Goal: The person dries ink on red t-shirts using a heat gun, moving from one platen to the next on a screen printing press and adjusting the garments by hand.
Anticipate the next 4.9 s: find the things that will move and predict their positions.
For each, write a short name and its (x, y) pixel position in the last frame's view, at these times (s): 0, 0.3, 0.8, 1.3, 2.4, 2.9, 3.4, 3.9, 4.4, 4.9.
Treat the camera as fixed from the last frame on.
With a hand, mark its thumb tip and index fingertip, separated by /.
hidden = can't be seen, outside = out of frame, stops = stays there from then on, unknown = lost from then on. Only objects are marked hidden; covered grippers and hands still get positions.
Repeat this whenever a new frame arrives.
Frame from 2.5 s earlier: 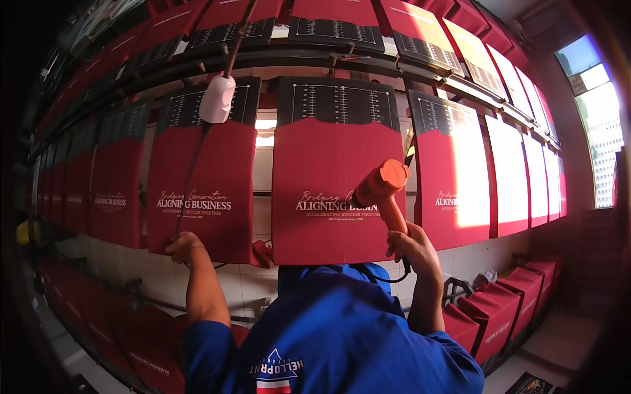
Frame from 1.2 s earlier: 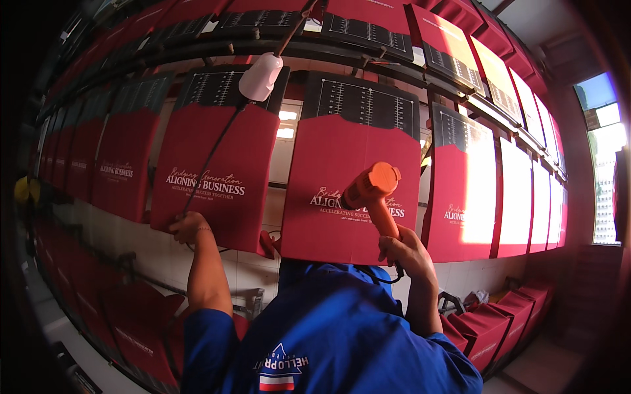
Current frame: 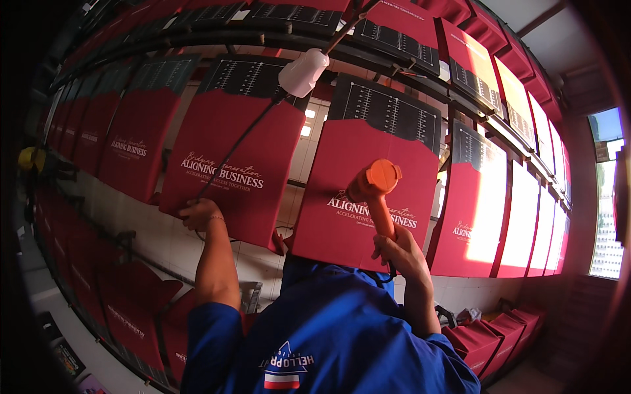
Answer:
orange heat gun: (376, 189) (365, 188) (368, 178) (360, 206) (393, 216) (405, 222) (420, 228) (438, 234) (425, 231) (291, 183)
power cord with white socket: (302, 75) (305, 76) (307, 72) (316, 78) (319, 78) (313, 82) (308, 77) (293, 79) (220, 85) (137, 46)
left hand: (190, 202)/(183, 215) (191, 201)/(184, 214) (190, 199)/(184, 213) (193, 198)/(181, 211) (198, 201)/(185, 204) (197, 200)/(183, 205) (197, 201)/(184, 204) (195, 208)/(183, 202) (164, 210)/(156, 205) (111, 170)/(107, 169)
right hand: (379, 236)/(377, 236) (371, 236)/(371, 233) (367, 227)/(367, 226) (362, 255)/(361, 255) (380, 261)/(379, 261) (392, 263)/(390, 263) (405, 264)/(404, 267) (421, 267)/(418, 270) (412, 268)/(408, 270) (281, 228)/(280, 231)

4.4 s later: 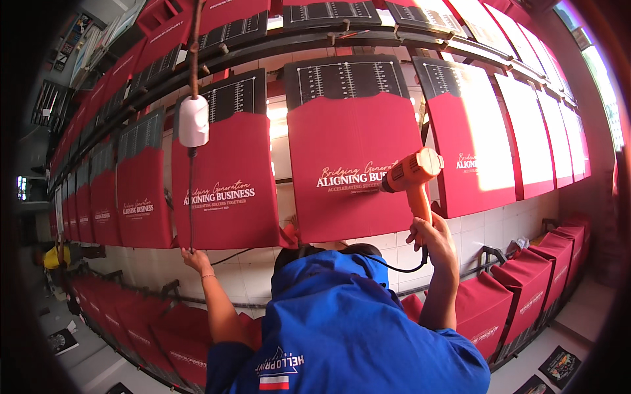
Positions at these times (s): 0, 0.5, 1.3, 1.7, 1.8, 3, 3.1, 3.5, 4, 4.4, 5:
orange heat gun: (415, 176) (268, 181) (229, 177) (228, 178) (225, 177) (214, 180) (211, 181) (203, 181) (201, 173) (189, 188) (186, 183)
power cord with white socket: (193, 123) (109, 125) (166, 131) (157, 126) (161, 125) (166, 129) (162, 128) (163, 124) (170, 125) (183, 127) (182, 116)
left hand: (189, 247)/(181, 246) (133, 234)/(129, 234) (140, 235)/(139, 242) stops
right hand: (414, 218)/(413, 222) (272, 222)/(275, 225) (228, 215)/(235, 219) (226, 217)/(234, 218) (224, 216)/(230, 220) (214, 219)/(221, 216) (213, 220)/(221, 218) (205, 221)/(212, 223) (201, 212)/(209, 215) (191, 226)/(197, 228) (188, 221)/(194, 223)

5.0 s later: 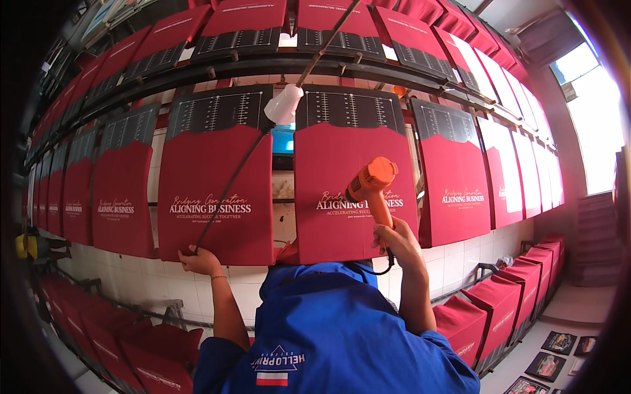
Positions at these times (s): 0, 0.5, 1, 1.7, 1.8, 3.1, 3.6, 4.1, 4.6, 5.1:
orange heat gun: (374, 184) (363, 187) (353, 183) (341, 186) (340, 186) (353, 201) (372, 201) (387, 200) (406, 201) (421, 200)
power cord with white socket: (283, 106) (295, 113) (294, 110) (297, 108) (298, 108) (295, 107) (291, 108) (281, 109) (270, 110) (258, 111)
right hand: (377, 226)/(376, 229) (372, 230)/(371, 232) (366, 224)/(364, 227) (352, 230)/(353, 232) (352, 231)/(353, 232) (361, 245)/(361, 245) (377, 243)/(376, 245) (389, 242)/(388, 244) (401, 239)/(400, 242) (415, 235)/(413, 239)

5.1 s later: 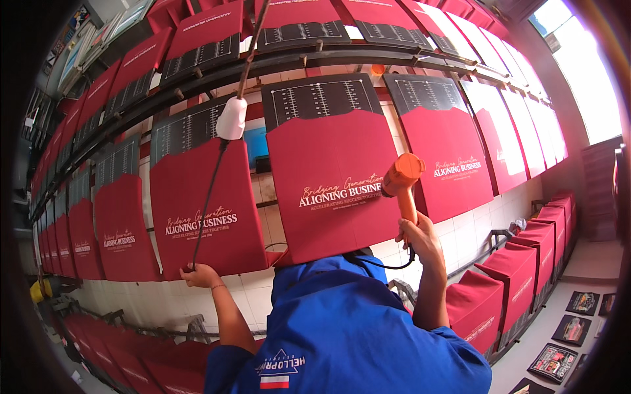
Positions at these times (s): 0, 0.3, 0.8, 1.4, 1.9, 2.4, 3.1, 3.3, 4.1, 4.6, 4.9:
orange heat gun: (403, 180) (408, 181) (361, 189) (200, 202) (197, 202) (207, 206) (193, 208) (190, 208) (177, 207) (170, 214) (168, 213)
power cord with white socket: (232, 120) (219, 131) (125, 188) (115, 167) (157, 157) (133, 141) (162, 152) (149, 142) (146, 140) (144, 139) (157, 143)
left hand: (187, 264)/(179, 270) (187, 264)/(179, 270) (143, 280)/(137, 281) (122, 271)/(121, 275) stops
right hand: (402, 219)/(401, 223) (411, 218)/(410, 223) (361, 232)/(362, 236) (204, 244)/(211, 247) (202, 240)/(208, 244) (210, 246)/(217, 248) (198, 249)/(205, 251) (194, 250)/(201, 250) (183, 246)/(190, 247) (177, 255)/(184, 254) (175, 254)/(182, 253)

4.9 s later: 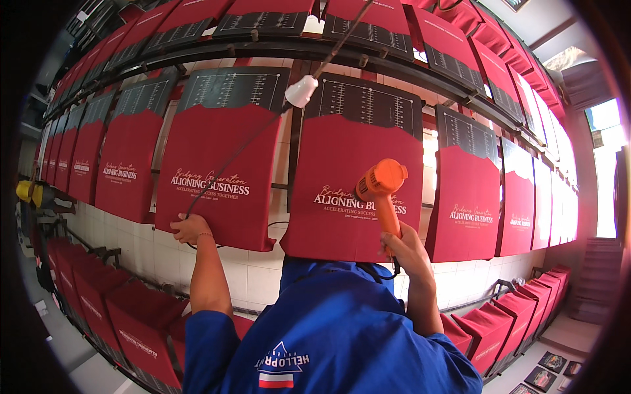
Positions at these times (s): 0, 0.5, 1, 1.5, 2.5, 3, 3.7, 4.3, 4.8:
orange heat gun: (382, 187) (371, 184) (358, 185) (353, 180) (340, 172) (346, 196) (355, 200) (373, 203) (390, 208)
power cord with white socket: (301, 92) (307, 94) (300, 82) (321, 101) (323, 96) (312, 87) (311, 87) (310, 87) (314, 93)
right hand: (385, 234)/(382, 234) (375, 229)/(375, 230) (369, 230)/(367, 232) (359, 223)/(359, 226) (346, 216)/(347, 219) (350, 242)/(351, 245) (359, 245)/(359, 245) (371, 248)/(370, 250) (386, 249)/(384, 252)

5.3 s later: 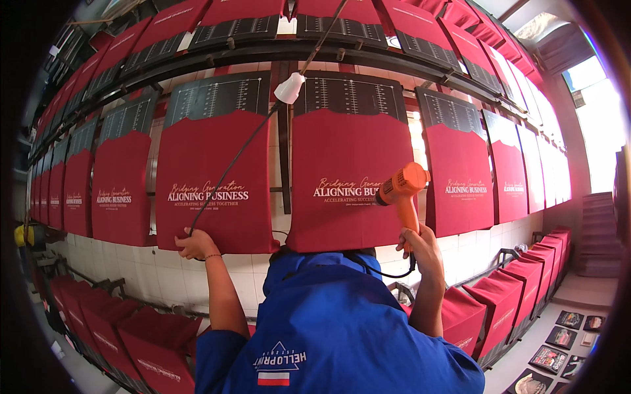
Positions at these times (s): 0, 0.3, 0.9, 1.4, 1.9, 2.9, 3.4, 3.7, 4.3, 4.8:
orange heat gun: (403, 189) (413, 189) (419, 190) (333, 185) (238, 175) (229, 179) (217, 175) (212, 175) (200, 175) (196, 172)
power cord with white socket: (289, 89) (287, 90) (265, 103) (177, 148) (162, 138) (174, 114) (184, 123) (185, 118) (185, 114) (187, 111)
left hand: (184, 229)/(176, 240) (183, 230)/(175, 241) (182, 235)/(172, 243) (128, 237)/(124, 244) (113, 230)/(112, 239) stops
right hand: (403, 229)/(401, 233) (409, 228)/(407, 231) (422, 226)/(418, 230) (333, 229)/(332, 231) (228, 216)/(235, 218) (220, 222)/(228, 220) (210, 221)/(217, 219) (206, 222)/(215, 219) (198, 220)/(205, 219) (193, 217)/(200, 215)

